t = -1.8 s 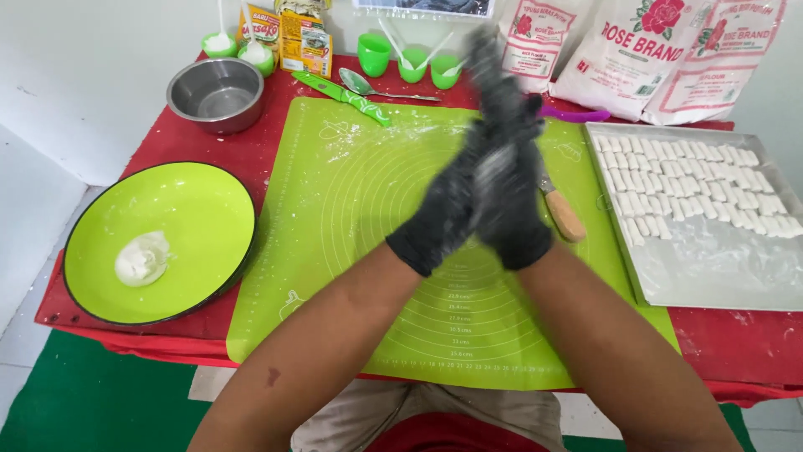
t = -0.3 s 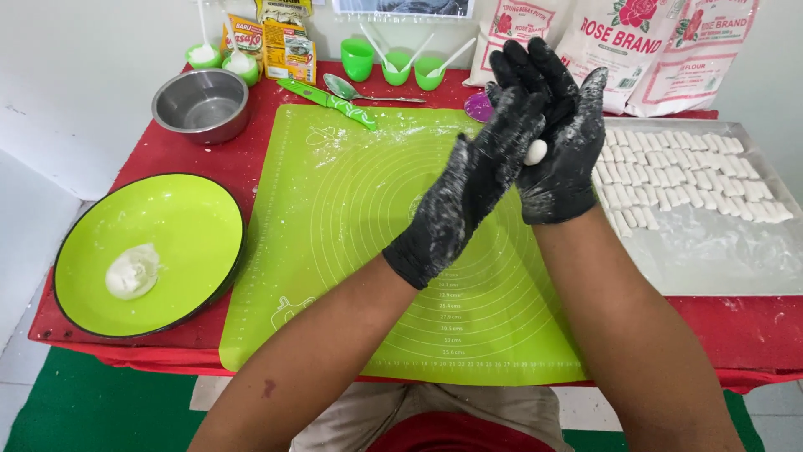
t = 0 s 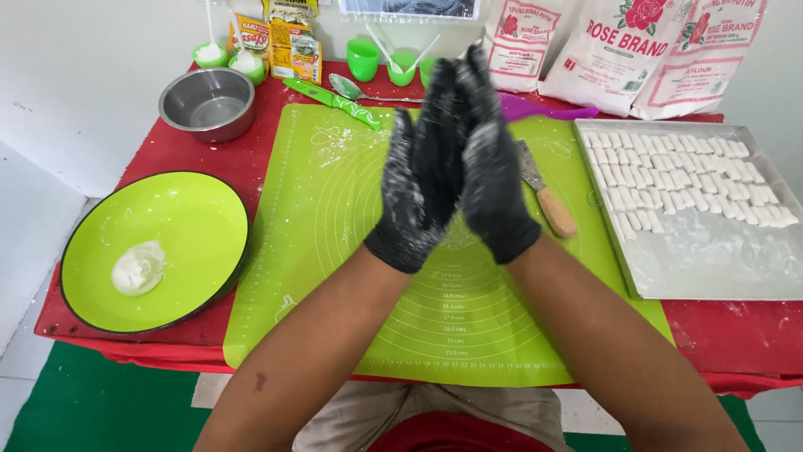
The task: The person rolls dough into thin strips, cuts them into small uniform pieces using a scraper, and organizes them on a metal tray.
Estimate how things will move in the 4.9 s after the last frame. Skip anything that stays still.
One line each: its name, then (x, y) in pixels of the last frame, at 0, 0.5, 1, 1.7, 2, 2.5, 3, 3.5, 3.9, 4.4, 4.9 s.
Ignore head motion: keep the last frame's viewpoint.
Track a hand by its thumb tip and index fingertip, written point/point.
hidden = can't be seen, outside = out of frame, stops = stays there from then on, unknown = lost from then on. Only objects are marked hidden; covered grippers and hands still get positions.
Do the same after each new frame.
small white dough piece: (510, 155) (461, 156) (407, 158) (452, 133) (474, 122) (539, 151) (393, 169) (531, 161) (477, 187) (417, 215) (423, 216)
left hand: (399, 110)/(443, 73) (454, 128)/(490, 125) (333, 102)/(344, 64) (461, 119)/(468, 98) (423, 86)/(468, 90) (520, 177)/(526, 127) (317, 92)/(329, 50) (559, 203)/(525, 106) (370, 113)/(352, 71) (310, 73)/(286, 28) (390, 258)/(376, 212)
right hand: (487, 124)/(458, 70) (506, 107)/(495, 42) (400, 169)/(392, 140) (463, 123)/(463, 83) (465, 122)/(464, 108) (606, 95)/(584, 32) (389, 181)/(381, 155) (575, 120)/(549, 46) (402, 174)/(388, 133) (422, 219)/(402, 187) (432, 216)/(419, 214)

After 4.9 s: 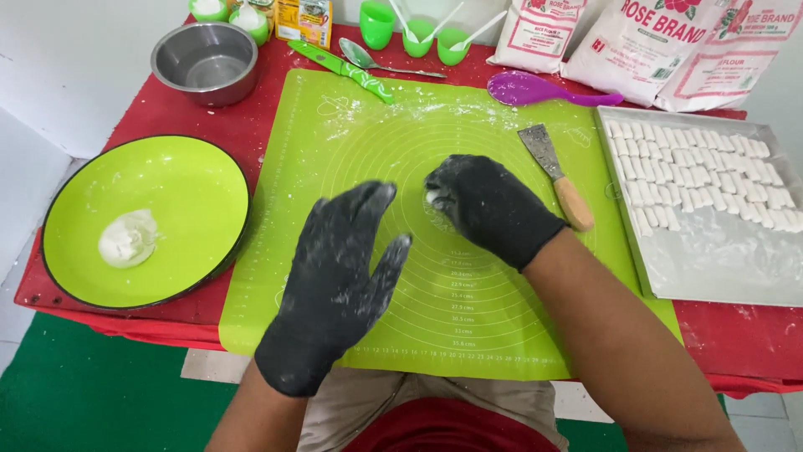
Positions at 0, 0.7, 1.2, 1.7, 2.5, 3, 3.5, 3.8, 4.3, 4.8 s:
small white dough piece: (434, 197) (442, 200) (456, 192) (461, 218) (422, 185) (439, 198) (458, 212) (456, 212) hidden hidden
left hand: (403, 240)/(392, 189) (398, 267)/(381, 220) (399, 267)/(382, 220) (401, 271)/(383, 222) (409, 278)/(354, 202) (410, 278)/(356, 203) (410, 279)/(363, 204) (409, 279)/(362, 205) stops
right hand: (444, 198)/(429, 195) (447, 207)/(434, 184) (450, 208)/(450, 179) (490, 287)/(470, 223) (340, 120)/(319, 66) (455, 265)/(434, 200) (451, 235)/(459, 194) (450, 224)/(454, 191) (364, 173)/(352, 114) (395, 206)/(374, 151)

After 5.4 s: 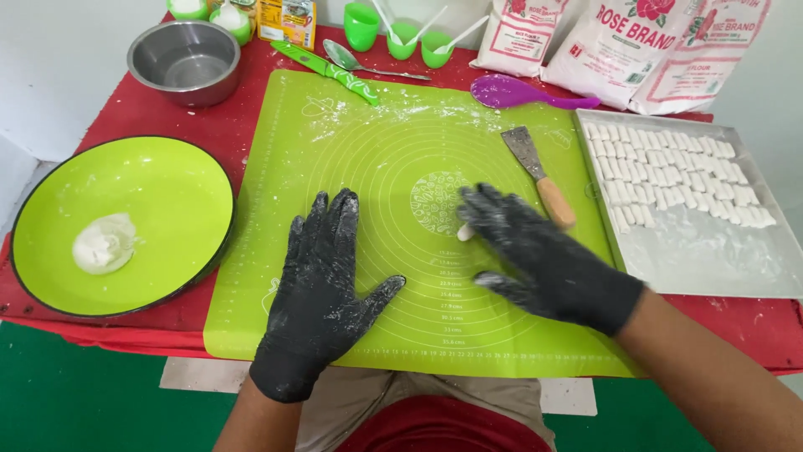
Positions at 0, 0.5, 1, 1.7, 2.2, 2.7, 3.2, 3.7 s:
small white dough piece: (465, 231) (433, 210) (464, 225) (466, 224) (461, 218) (456, 211) (451, 205) hidden
left hand: (398, 277)/(350, 204) (397, 275)/(347, 203) (400, 279)/(357, 207) (400, 279)/(361, 209) (394, 269)/(350, 206) stops
right hand: (476, 279)/(463, 208) (408, 185)/(389, 141) (491, 243)/(486, 212) (457, 233)/(472, 210) (365, 193)/(349, 138) (372, 164)/(347, 108) (515, 272)/(507, 220) (349, 163)/(324, 113)

